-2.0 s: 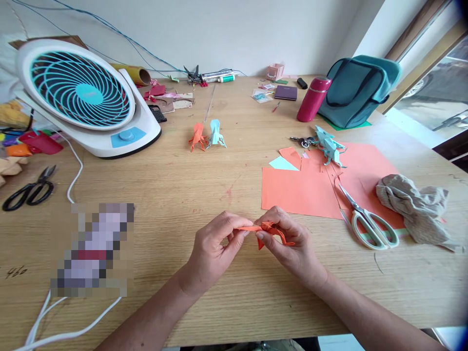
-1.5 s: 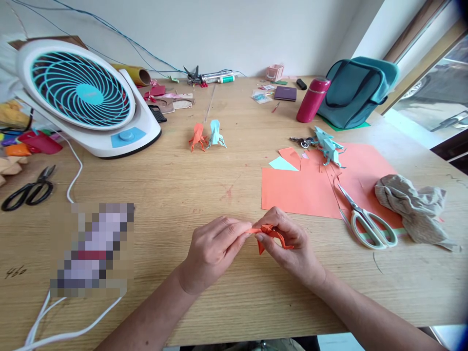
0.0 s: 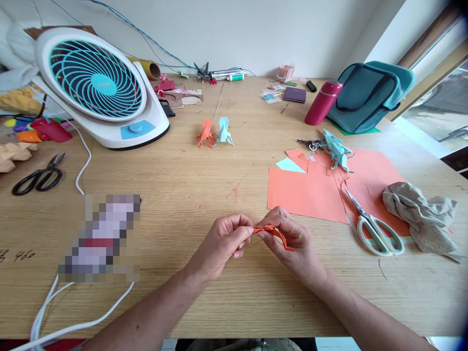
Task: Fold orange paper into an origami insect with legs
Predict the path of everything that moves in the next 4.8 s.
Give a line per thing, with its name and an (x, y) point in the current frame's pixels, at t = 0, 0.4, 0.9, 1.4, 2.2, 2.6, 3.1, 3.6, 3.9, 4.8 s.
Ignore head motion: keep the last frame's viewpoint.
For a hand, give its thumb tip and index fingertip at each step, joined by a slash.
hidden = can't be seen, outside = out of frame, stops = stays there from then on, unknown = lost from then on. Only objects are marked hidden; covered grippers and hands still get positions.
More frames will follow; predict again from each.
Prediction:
partly folded orange origami insect: (271, 230) (271, 231) (271, 232) (271, 234) (273, 233) (273, 235) (276, 230) (279, 229) stops
left hand: (256, 229)/(249, 235) (258, 230)/(251, 235) (258, 234)/(251, 237) (258, 235)/(250, 238) (257, 236)/(253, 238) (258, 239)/(252, 237) (259, 232)/(255, 233) (256, 232)/(266, 234) (254, 234)/(266, 238) (260, 231)/(265, 236)

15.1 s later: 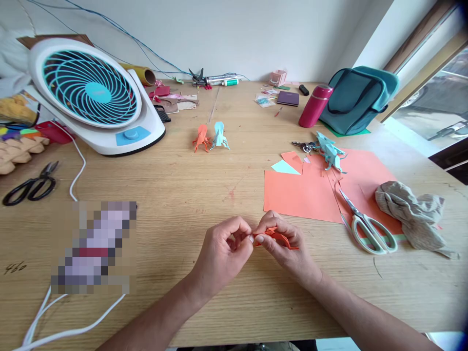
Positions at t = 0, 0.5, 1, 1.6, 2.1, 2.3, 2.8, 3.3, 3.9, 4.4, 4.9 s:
left hand: (250, 238)/(248, 247) (255, 233)/(260, 240) (253, 238)/(259, 236) (255, 240)/(262, 248) (253, 239)/(261, 244) (253, 239)/(261, 243) (255, 236)/(259, 243) (256, 237)/(260, 243) (253, 237)/(260, 242) (248, 238)/(261, 237) (249, 235)/(258, 240)
right hand: (255, 240)/(253, 239) (262, 229)/(262, 233) (266, 228)/(265, 231) (264, 234)/(262, 238) (264, 235)/(261, 236) (263, 236)/(261, 236) (260, 234)/(259, 235) (261, 231)/(261, 237) (264, 229)/(264, 236) (265, 229)/(263, 234) (262, 232)/(262, 238)

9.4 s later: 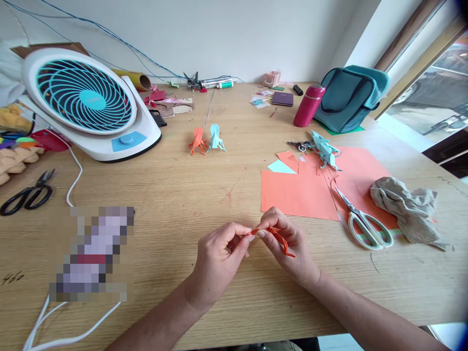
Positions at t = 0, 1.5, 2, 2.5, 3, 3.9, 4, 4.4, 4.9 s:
partly folded orange origami insect: (273, 234) (272, 232) (268, 230) (269, 236) (270, 232) (271, 231) (270, 230) (262, 230) (256, 224)
left hand: (250, 234)/(253, 240) (250, 233)/(252, 236) (248, 233)/(249, 241) (250, 237)/(246, 249) (250, 233)/(250, 240) (246, 233)/(247, 241) (251, 235)/(249, 235) (261, 236)/(256, 244) (260, 233)/(249, 237)
right hand: (256, 234)/(258, 235) (256, 233)/(258, 237) (255, 232)/(253, 236) (254, 234)/(255, 240) (255, 233)/(255, 234) (255, 231)/(255, 235) (258, 228)/(256, 233) (258, 235)/(249, 226) (258, 227)/(255, 230)

